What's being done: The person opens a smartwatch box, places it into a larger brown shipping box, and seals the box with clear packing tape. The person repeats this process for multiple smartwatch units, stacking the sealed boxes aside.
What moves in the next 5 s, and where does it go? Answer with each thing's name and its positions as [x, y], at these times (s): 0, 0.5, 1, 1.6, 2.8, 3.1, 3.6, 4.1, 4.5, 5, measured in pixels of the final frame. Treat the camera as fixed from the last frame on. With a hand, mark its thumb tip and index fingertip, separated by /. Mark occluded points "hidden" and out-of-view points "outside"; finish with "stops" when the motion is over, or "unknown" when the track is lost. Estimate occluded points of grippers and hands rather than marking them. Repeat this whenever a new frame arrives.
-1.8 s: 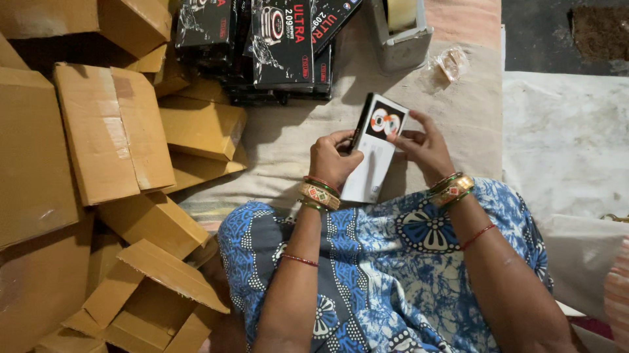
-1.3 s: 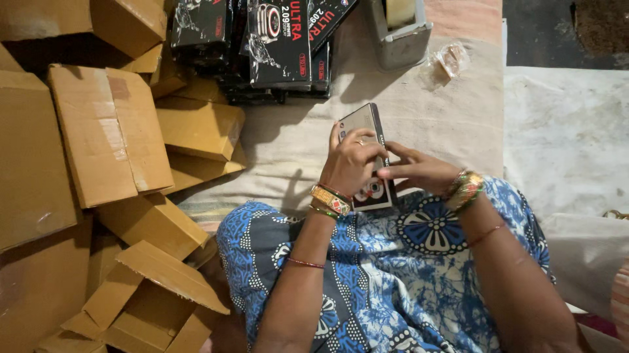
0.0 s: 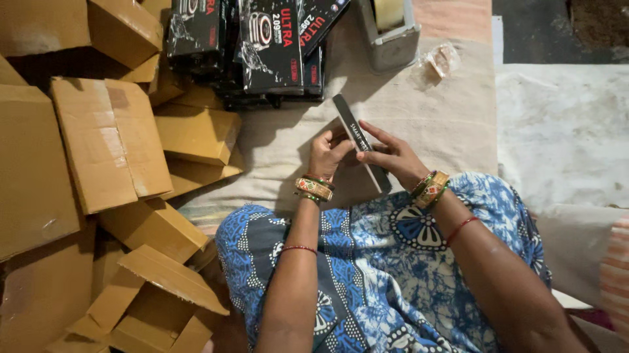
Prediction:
black smartwatch box: [362, 143] [388, 123] [404, 124] [395, 136] [395, 132] [388, 128] [393, 130] [386, 133] [369, 144] [375, 145]
white tray with orange-strap watch: hidden [357, 146] [356, 139] [356, 139] [356, 139] [356, 139] [360, 142] [355, 147] [301, 163] [304, 166]
left hand: [352, 143]/[352, 134] [328, 141]/[329, 145] [363, 221]/[365, 221] [387, 233]/[386, 231] [380, 246]/[380, 243] [382, 235]/[386, 234] [338, 125]/[334, 135] [330, 133]/[333, 139] [271, 162]/[278, 166] [272, 166]/[278, 172]
right hand: [364, 159]/[363, 125] [398, 129]/[385, 121] [420, 125]/[400, 127] [418, 135]/[396, 138] [435, 132]/[401, 152] [419, 130]/[394, 150] [400, 149]/[396, 144] [394, 148]/[386, 148] [389, 147]/[385, 144] [394, 146]/[389, 143]

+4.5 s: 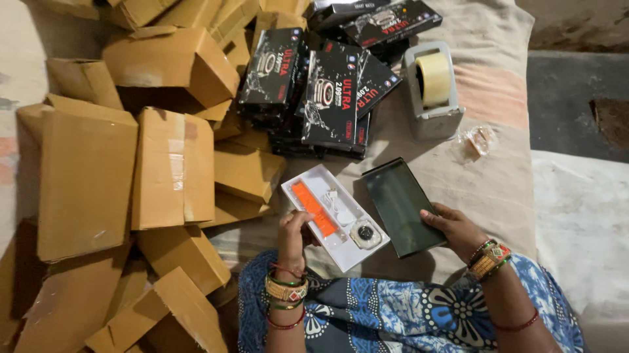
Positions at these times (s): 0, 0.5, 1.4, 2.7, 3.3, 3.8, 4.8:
black smartwatch box: [403, 207] [409, 208] [360, 207] [437, 179] [497, 157] [486, 169] [430, 177]
small brown shipping box: [248, 171] [248, 171] [248, 171] [257, 170] [364, 197] [378, 200] [407, 217]
left hand: [310, 213]/[315, 217] [309, 217]/[313, 223] [338, 197]/[351, 209] [259, 184]/[266, 185] [369, 244]/[337, 227] [377, 176]/[354, 160] [361, 182]/[379, 183]
right hand: [424, 212]/[418, 209] [430, 212]/[423, 208] [357, 253]/[368, 202] [470, 198]/[469, 193] [539, 183]/[534, 173] [552, 185]/[550, 172] [438, 183]/[439, 142]

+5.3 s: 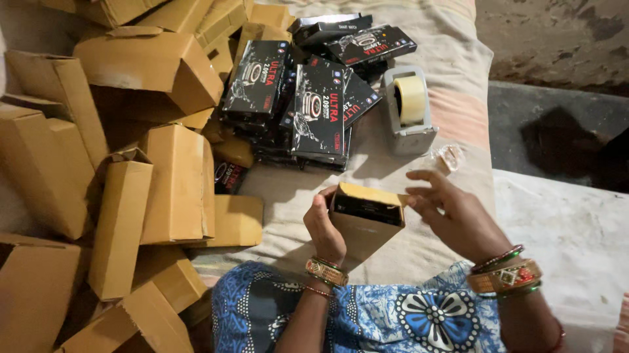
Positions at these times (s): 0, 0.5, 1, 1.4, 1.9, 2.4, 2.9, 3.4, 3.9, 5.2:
small brown shipping box: [366, 226] [363, 224] [364, 225] [360, 225] [360, 226] [356, 224] [360, 218] [356, 217] [369, 224] [370, 237]
strip of clear tape: hidden hidden hidden hidden hidden hidden [420, 131] [424, 140] [398, 193] hidden
left hand: [320, 198]/[339, 189] [334, 198]/[339, 181] [347, 206]/[349, 191] [342, 208]/[349, 204] [364, 223]/[356, 215] [357, 215]/[346, 214] [360, 209]/[349, 208] [358, 203]/[349, 196] [368, 192]/[361, 187] [357, 208]/[353, 195]
right hand: [412, 198]/[410, 175] [393, 215]/[391, 196] [393, 217]/[391, 203] [389, 219]/[386, 209] [381, 230]/[383, 220] [408, 129]/[423, 130] [425, 144]/[426, 146] [422, 156]/[427, 158] [423, 199]/[423, 193] [375, 230]/[371, 216]

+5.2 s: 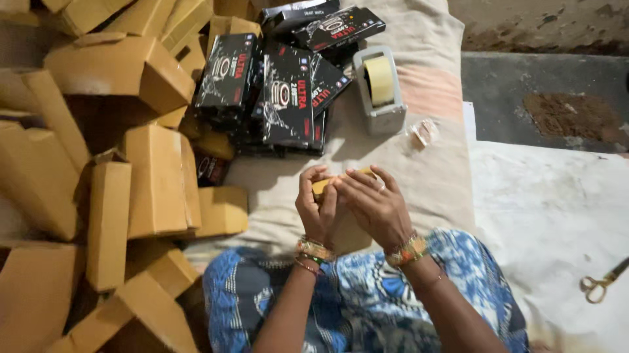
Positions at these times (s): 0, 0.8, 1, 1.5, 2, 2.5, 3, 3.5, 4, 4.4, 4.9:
small brown shipping box: [346, 208] [363, 231] [361, 228] [359, 224] [357, 220] [350, 213] [348, 209] stops
left hand: [332, 181]/[328, 170] [358, 202]/[354, 196] [358, 204]/[355, 197] [357, 206]/[353, 196] [356, 203]/[353, 192] [351, 197]/[347, 187] [353, 188]/[347, 181] [351, 187]/[345, 180] [351, 187]/[345, 181] [351, 189]/[345, 181] [346, 185]/[346, 178]
right hand: [350, 200]/[344, 187] [366, 200]/[368, 198] [368, 201]/[368, 200] [369, 202]/[366, 198] [370, 196]/[367, 190] [363, 195]/[363, 189] [364, 188]/[363, 181] [360, 186]/[360, 180] [361, 186]/[360, 181] [362, 189]/[362, 180] [368, 184]/[363, 180]

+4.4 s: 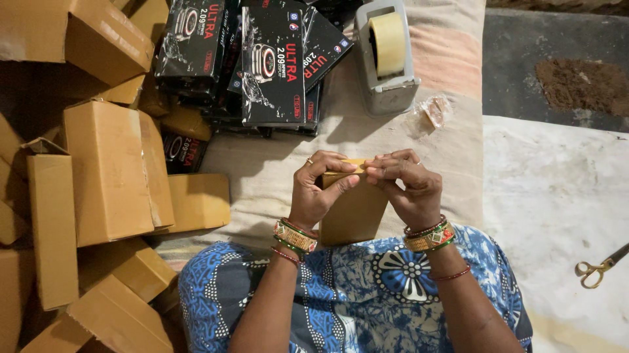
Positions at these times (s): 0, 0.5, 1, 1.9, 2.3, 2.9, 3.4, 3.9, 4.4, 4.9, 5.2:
small brown shipping box: [353, 202] [353, 200] [351, 201] [354, 166] [349, 170] [354, 170] [351, 174] [353, 172] [355, 172] [384, 187] [556, 175]
left hand: [357, 179]/[350, 170] [351, 176]/[352, 167] [332, 175]/[350, 167] [324, 167]/[301, 152] [314, 170]/[296, 163] [298, 166]/[308, 165] [293, 155]/[303, 161] [279, 160]/[285, 154] [316, 158]/[305, 151] [310, 157]/[315, 154] [299, 145]/[294, 140]
right hand: [370, 180]/[371, 170] [376, 174]/[372, 170] [379, 178]/[372, 169] [415, 159]/[414, 153] [395, 161]/[402, 145] [323, 194]/[340, 157] [375, 166]/[404, 139] [401, 162]/[417, 144] [341, 183]/[367, 149] [420, 175]/[423, 171] [597, 199]/[586, 192]

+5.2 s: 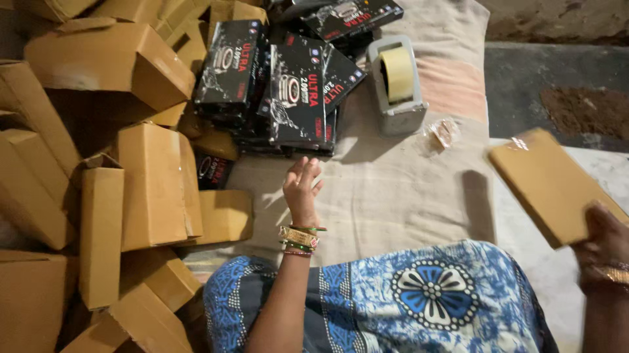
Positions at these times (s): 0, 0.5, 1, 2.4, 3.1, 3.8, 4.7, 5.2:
small brown shipping box: [555, 188] [536, 244] stops
black smartwatch box: [297, 94] [303, 102] [383, 178] [377, 182] [376, 177] [375, 179] [401, 170] [400, 169]
left hand: [313, 163]/[309, 159] [302, 141]/[303, 140] [392, 229]/[384, 210] [365, 178]/[347, 155] [367, 182]/[369, 170] [357, 183]/[360, 183] [351, 204]/[351, 196] [353, 197]/[343, 174]
right hand: [599, 210]/[588, 205] [566, 199]/[586, 190] [381, 196]/[389, 167] [378, 210]/[380, 165] [389, 205]/[379, 167] [390, 206]/[380, 168] [400, 213]/[404, 172] [398, 220]/[404, 170]

